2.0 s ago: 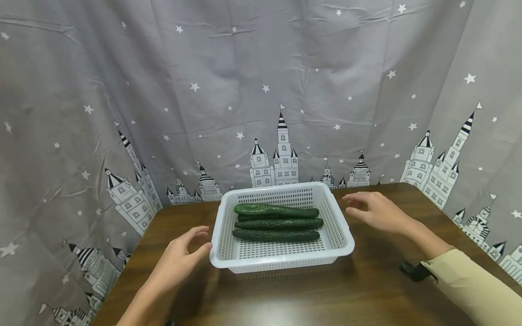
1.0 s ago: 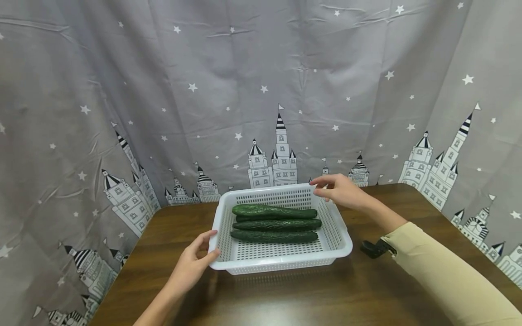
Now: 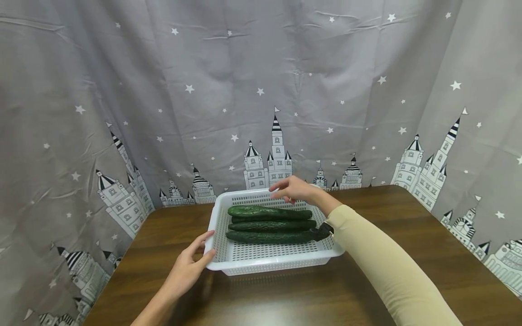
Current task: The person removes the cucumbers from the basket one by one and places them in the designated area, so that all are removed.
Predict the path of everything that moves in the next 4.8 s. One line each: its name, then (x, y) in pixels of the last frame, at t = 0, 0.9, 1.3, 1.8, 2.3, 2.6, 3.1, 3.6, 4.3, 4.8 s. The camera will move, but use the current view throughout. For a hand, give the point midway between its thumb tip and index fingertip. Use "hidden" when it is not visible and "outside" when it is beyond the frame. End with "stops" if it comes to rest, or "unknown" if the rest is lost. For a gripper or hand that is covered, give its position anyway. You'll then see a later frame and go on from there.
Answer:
right hand: (261, 193) (257, 199) (259, 205) (262, 210) stops

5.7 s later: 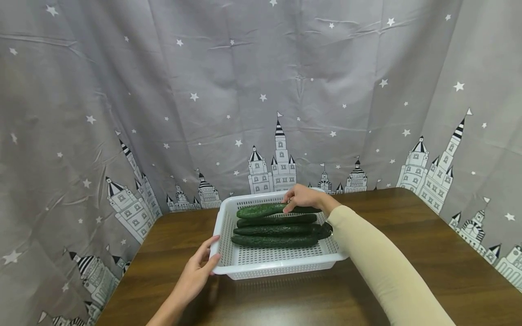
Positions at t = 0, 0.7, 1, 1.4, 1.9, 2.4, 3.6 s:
thick green cucumber: (279, 208) (290, 196) (300, 191) (312, 187) (329, 185) (347, 186) (376, 198)
right hand: (272, 207) (283, 196) (292, 192) (304, 188) (320, 184) (337, 186) (365, 197)

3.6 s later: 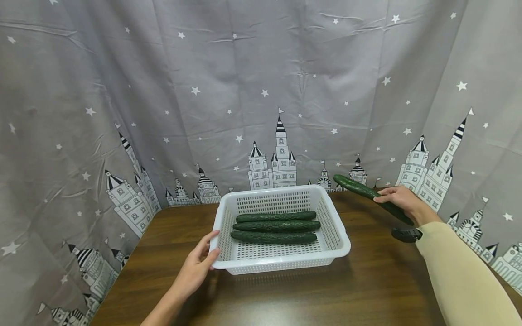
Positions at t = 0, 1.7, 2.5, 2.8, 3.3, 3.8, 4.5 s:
thick green cucumber: (375, 197) (401, 211) (405, 211) stops
right hand: (364, 195) (393, 207) (401, 211) (401, 211) (400, 212) (395, 201) (360, 184)

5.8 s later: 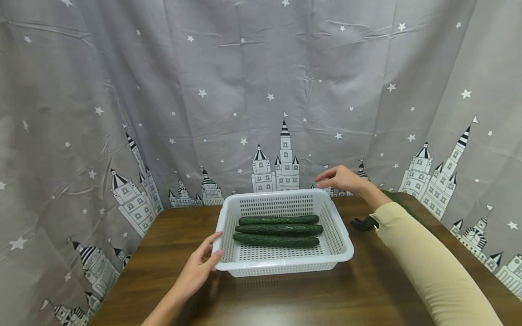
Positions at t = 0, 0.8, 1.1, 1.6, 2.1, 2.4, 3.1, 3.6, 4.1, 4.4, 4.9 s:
right hand: (306, 183) (280, 190) (276, 195) (272, 204) (272, 213) (273, 217) (272, 221) stops

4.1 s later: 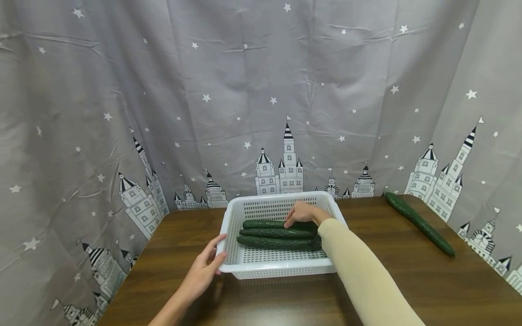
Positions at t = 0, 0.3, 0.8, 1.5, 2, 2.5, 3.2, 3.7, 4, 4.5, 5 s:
slim dark green cucumber: (282, 225) (283, 224) (283, 225) (284, 222) (284, 224) (285, 223) (285, 214) (287, 202) (293, 193) (312, 185) (327, 181)
right hand: (275, 224) (274, 225) (275, 225) (275, 221) (276, 223) (276, 224) (277, 215) (279, 201) (285, 193) (301, 185) (316, 181)

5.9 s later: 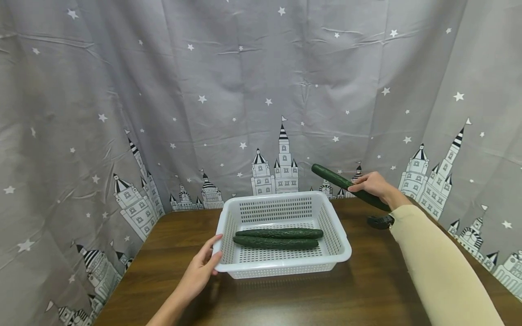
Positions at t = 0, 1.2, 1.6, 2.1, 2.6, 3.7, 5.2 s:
slim dark green cucumber: (352, 187) (380, 204) (387, 209) (390, 213) (389, 217) stops
right hand: (339, 186) (369, 206) (375, 212) (381, 217) (380, 221) (381, 221) (360, 196)

